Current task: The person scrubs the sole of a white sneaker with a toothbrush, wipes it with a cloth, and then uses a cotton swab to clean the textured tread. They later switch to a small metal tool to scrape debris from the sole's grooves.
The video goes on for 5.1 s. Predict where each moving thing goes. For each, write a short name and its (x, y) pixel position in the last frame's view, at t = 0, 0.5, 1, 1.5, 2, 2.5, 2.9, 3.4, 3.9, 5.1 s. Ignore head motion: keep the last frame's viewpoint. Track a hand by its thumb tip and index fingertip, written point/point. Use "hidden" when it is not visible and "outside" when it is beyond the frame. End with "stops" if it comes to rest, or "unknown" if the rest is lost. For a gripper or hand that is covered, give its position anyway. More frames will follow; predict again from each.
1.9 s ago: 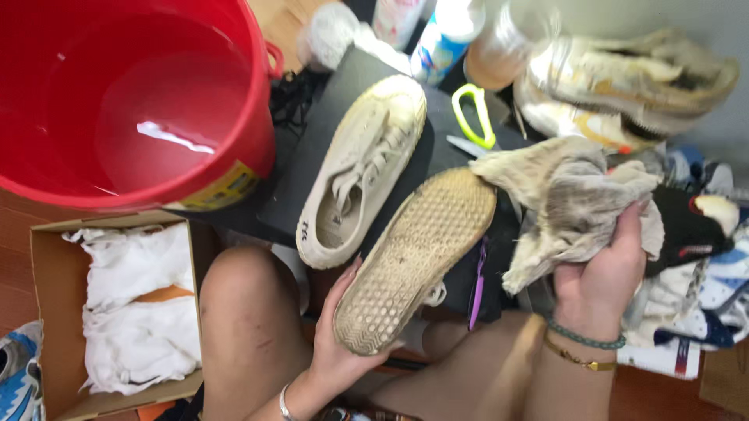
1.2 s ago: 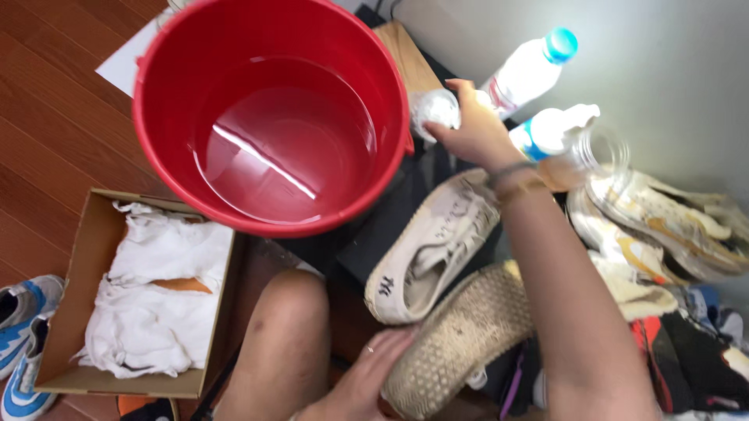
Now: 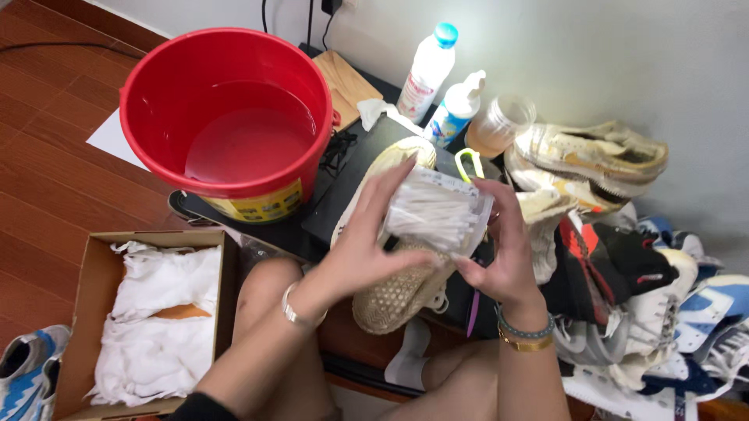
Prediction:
white sneaker with dirty textured sole: (407, 284) (407, 284) (407, 284) (407, 284) (407, 284) (407, 284) (407, 284) (422, 285) (407, 285) (373, 340)
clear plastic tub of cotton swabs: (437, 210) (458, 219) (481, 235) (486, 255) (503, 293) (551, 280) (550, 211) (472, 192) (474, 185) (474, 185)
white cotton swab: hidden hidden hidden (543, 291) (483, 345) (517, 239) (536, 182) (576, 228) (625, 285) (505, 351)
left hand: (431, 272)/(401, 166) (451, 269)/(419, 180) (466, 295)/(445, 195) (471, 298)/(440, 206) (468, 233)/(473, 245) (462, 249)/(465, 221) (372, 373)/(313, 311) (409, 342)/(365, 287) (398, 326)/(359, 272) (304, 409)/(298, 323)
right hand: (457, 261)/(479, 185) (498, 255)/(526, 222) (486, 264)/(503, 254) (572, 288)/(576, 278) (526, 352)/(557, 323) (581, 296)/(592, 282) (558, 199)/(573, 193) (469, 167)/(478, 163) (608, 297)/(607, 287) (527, 364)/(527, 366)

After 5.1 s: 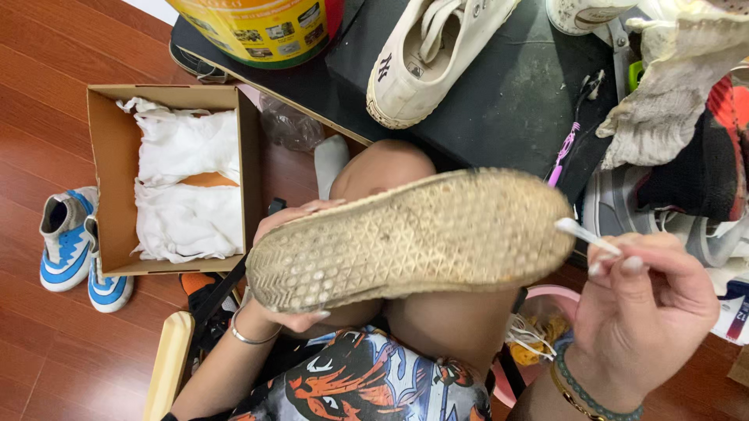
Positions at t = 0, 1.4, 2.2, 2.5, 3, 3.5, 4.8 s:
white sneaker with dirty textured sole: (412, 240) (424, 203) (415, 189) (415, 183) (403, 191) (390, 208) (393, 200)
white cotton swab: (594, 240) (549, 260) (515, 260) (508, 255) (490, 247) (493, 256) (488, 251)
left hand: (327, 308)/(307, 212) (301, 272)/(268, 187) (298, 246)/(267, 191) (300, 252)/(267, 191) (269, 212)/(270, 201) (254, 216)/(248, 202) (261, 220)/(254, 201)
right hand: (630, 257)/(628, 260) (563, 258)/(576, 261) (546, 265)/(541, 268) (549, 274)/(528, 256) (511, 268)/(513, 261) (506, 253)/(503, 272) (521, 277)/(501, 252)

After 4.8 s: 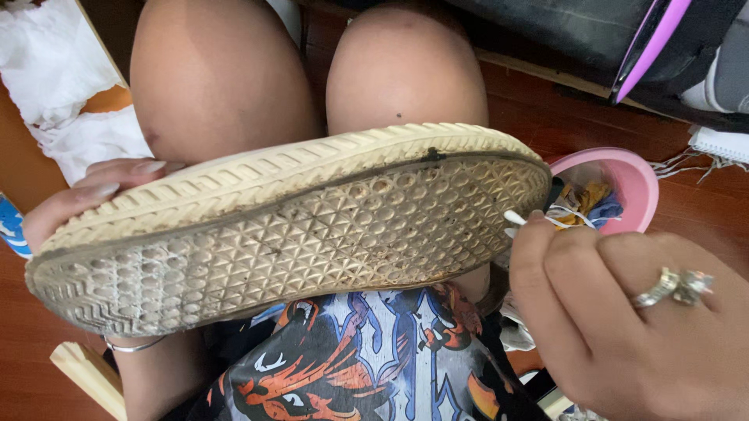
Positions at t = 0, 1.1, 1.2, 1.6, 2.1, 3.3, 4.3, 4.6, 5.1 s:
white cotton swab: (518, 220) (573, 235) (580, 236) (532, 246) (513, 228) (541, 216) (504, 248) (501, 239) (499, 239)
left hand: (119, 242)/(105, 203) (108, 258)/(100, 208) (115, 242)/(100, 209) (119, 234)/(102, 209) (116, 235)/(106, 199) (108, 228)/(105, 203) (126, 238)/(114, 202) (127, 236)/(119, 206) (116, 241)/(114, 209)
right hand: (576, 265)/(542, 225) (590, 235)/(598, 228) (594, 245)/(598, 240) (561, 257)/(573, 254) (554, 290)/(538, 236) (558, 230)/(574, 242) (545, 288)/(520, 248) (541, 283)/(518, 245) (540, 259)/(521, 246)

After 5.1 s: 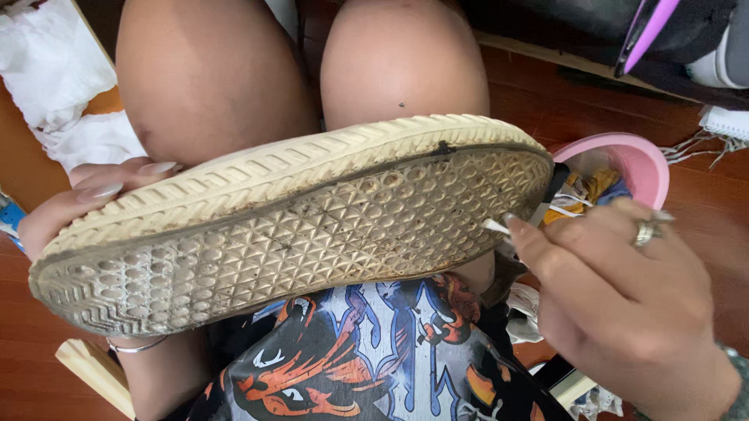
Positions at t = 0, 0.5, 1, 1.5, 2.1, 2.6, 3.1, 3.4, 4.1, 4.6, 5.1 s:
white sneaker with dirty textured sole: (295, 225) (294, 224) (302, 221) (301, 216) (310, 214) (297, 211) (303, 214) (306, 216) (310, 208) (306, 213) (306, 218)
white cotton swab: (501, 228) (505, 229) (506, 222) (504, 222) (514, 223) (526, 219) (506, 220) (509, 221) (521, 214) (512, 217) (541, 224)
left hand: (115, 236)/(112, 204) (117, 246)/(89, 188) (118, 231)/(115, 198) (108, 223)/(111, 196) (127, 214)/(127, 192) (121, 213)/(133, 184) (121, 223)/(145, 187) (128, 260)/(115, 204) (132, 229)/(117, 193) (120, 238)/(115, 200) (137, 261)/(113, 200)
right hand: (543, 247)/(523, 234) (557, 268)/(536, 231) (559, 252)/(531, 221) (536, 252)/(527, 229) (559, 261)/(535, 234) (559, 231)/(553, 230) (547, 272)/(536, 236) (545, 255)/(536, 236) (552, 247)/(544, 227) (551, 236)/(540, 225) (560, 242)/(573, 235)

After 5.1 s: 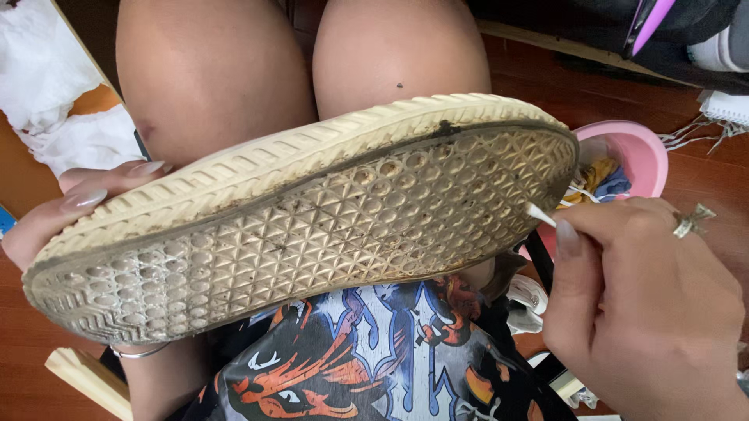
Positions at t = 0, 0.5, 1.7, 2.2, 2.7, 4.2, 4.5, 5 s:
white sneaker with dirty textured sole: (302, 216) (308, 220) (310, 212) (316, 221) (307, 219) (310, 204) (310, 209) (318, 202)
white cotton swab: (543, 216) (518, 239) (499, 223) (518, 221) (536, 270) (492, 210) stops
left hand: (128, 265)/(101, 203) (126, 276)/(103, 205) (121, 220)/(117, 196) (131, 239)/(117, 204) (139, 220)/(118, 200) (251, 292)/(177, 148) (303, 281)/(268, 139) (303, 276)/(263, 143)
right hand: (562, 235)/(575, 227) (550, 253)/(544, 238) (548, 268)/(522, 234) (537, 231)/(547, 230) (558, 264)/(549, 254) (530, 239)/(518, 214) (530, 243)/(509, 218) (545, 224)/(525, 213)

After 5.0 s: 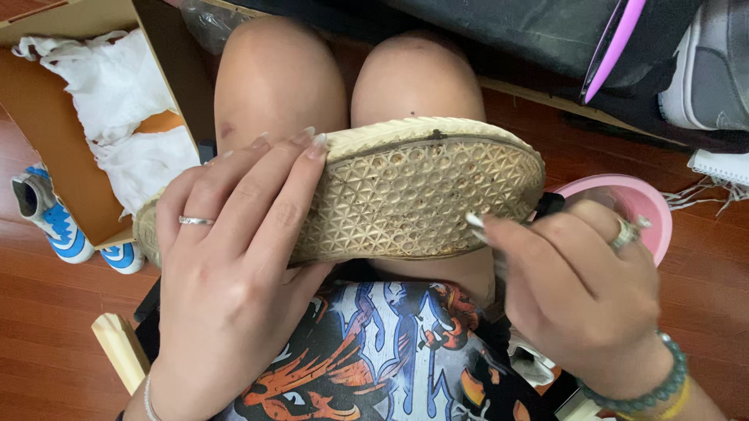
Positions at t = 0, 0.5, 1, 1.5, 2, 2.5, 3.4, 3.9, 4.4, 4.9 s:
white sneaker with dirty textured sole: (342, 199) (344, 197) (339, 205) (351, 195) (357, 196) (356, 197) (349, 205) (354, 199) (350, 205) (344, 209)
white cotton swab: (476, 221) (472, 227) (470, 236) (479, 220) (478, 223) (474, 230) (475, 235) (469, 241) (472, 241) (471, 248)
left hand: (322, 262)/(311, 148) (320, 271)/(313, 150) (321, 271)/(315, 153) (333, 260)/(314, 154) (333, 261)/(316, 155) (332, 258)/(315, 157) (335, 263)/(312, 163) (332, 263)/(312, 161) (335, 260)/(314, 162) (332, 271)/(308, 167)
right hand: (520, 234)/(501, 221) (510, 236)/(491, 222) (517, 253)/(489, 230) (525, 236)/(501, 227) (516, 228)/(500, 231) (492, 233)/(499, 232) (496, 242)/(499, 237) (512, 245)/(488, 245) (516, 252)/(489, 247) (500, 249)/(492, 246)

